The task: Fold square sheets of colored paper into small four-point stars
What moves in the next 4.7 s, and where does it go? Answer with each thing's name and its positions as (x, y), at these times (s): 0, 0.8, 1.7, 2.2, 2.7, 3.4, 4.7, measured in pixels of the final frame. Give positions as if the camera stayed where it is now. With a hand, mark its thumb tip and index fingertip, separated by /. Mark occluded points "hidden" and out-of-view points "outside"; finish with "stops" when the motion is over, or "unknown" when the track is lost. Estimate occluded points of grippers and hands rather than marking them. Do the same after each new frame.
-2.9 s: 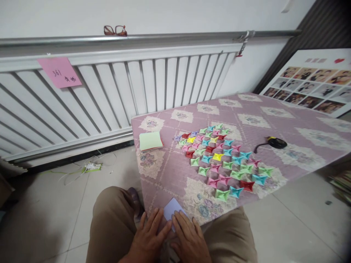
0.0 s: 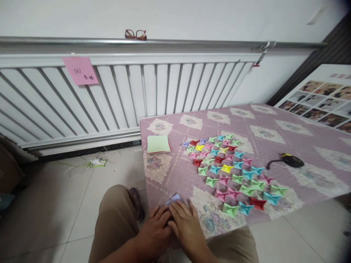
lavender origami paper: (175, 203) (175, 208) stops
left hand: (173, 234)/(177, 223) (172, 235)/(177, 223) (166, 205)/(169, 204) (167, 207)/(169, 209) (166, 205)/(167, 207) (165, 209)/(165, 211) (165, 215)/(170, 209)
right hand: (176, 219)/(171, 205) (178, 202)/(176, 195) (182, 210)/(182, 211) (183, 212)/(184, 216) (184, 210)/(184, 215) (185, 213)/(185, 218) (181, 225)/(175, 214)

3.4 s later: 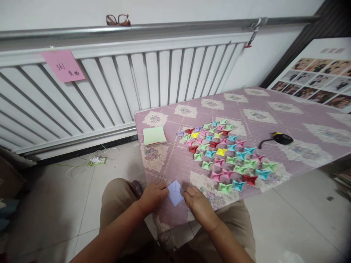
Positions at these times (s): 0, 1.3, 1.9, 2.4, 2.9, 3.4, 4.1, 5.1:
left hand: (165, 194)/(165, 196) (165, 199)/(169, 193) (169, 199)/(173, 192) (178, 210)/(179, 197) (179, 211)/(179, 196) (178, 211)/(179, 196) stops
right hand: (184, 195)/(184, 199) (181, 205)/(174, 197) (187, 205)/(181, 197) (182, 188)/(179, 183) (182, 190)/(180, 190) (180, 187)/(178, 186) (183, 196)/(181, 198) (182, 206)/(175, 197)

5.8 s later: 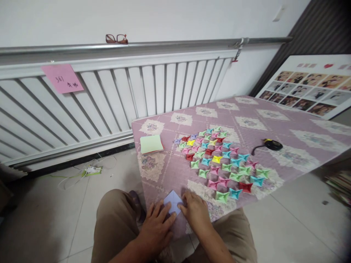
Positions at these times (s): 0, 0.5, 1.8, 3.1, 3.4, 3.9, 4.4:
left hand: (170, 230)/(175, 213) (167, 206)/(168, 195) (169, 201)/(170, 203) (166, 209)/(164, 213) (167, 209)/(163, 212) (166, 208)/(163, 211) (170, 213)/(173, 213)
right hand: (182, 204)/(182, 201) (182, 204)/(182, 199) (181, 201)/(179, 203) (181, 210)/(182, 213) (181, 208)/(184, 214) (181, 207)/(185, 213) (182, 208)/(184, 210)

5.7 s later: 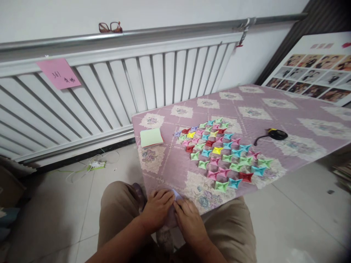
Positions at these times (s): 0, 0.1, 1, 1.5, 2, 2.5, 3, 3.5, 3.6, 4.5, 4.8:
lavender origami paper: (176, 196) (176, 195) (174, 198) (170, 197) (171, 193) (173, 188) (180, 200) (181, 209) (181, 210) (176, 211) (175, 208)
left hand: (170, 208)/(176, 197) (169, 208)/(175, 197) (164, 223)/(169, 199) (166, 204)/(170, 200) (167, 196)/(170, 198) (169, 196)/(175, 189) (174, 197)/(174, 196) (174, 205)/(174, 205) (173, 206)/(176, 207) (167, 215)/(165, 204) (168, 213)/(160, 202)
right hand: (177, 210)/(172, 202) (177, 210)/(172, 202) (183, 207)/(180, 201) (177, 200)/(172, 198) (175, 195)/(174, 199) (178, 188)/(177, 194) (178, 190)/(180, 198) (183, 200)/(180, 201) (184, 202)/(179, 206) (182, 218)/(185, 219) (183, 216)/(182, 217)

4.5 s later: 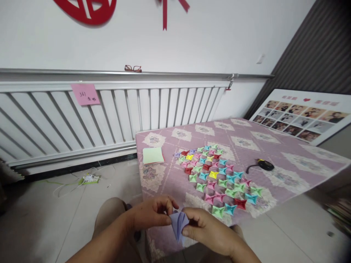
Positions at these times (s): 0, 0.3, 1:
lavender origami paper: (178, 224) (178, 220) (177, 204)
left hand: (173, 224)/(169, 218) (175, 221)/(165, 215) (178, 208)/(172, 195)
right hand: (183, 231)/(186, 233) (185, 229)/(184, 230) (180, 205)/(182, 211)

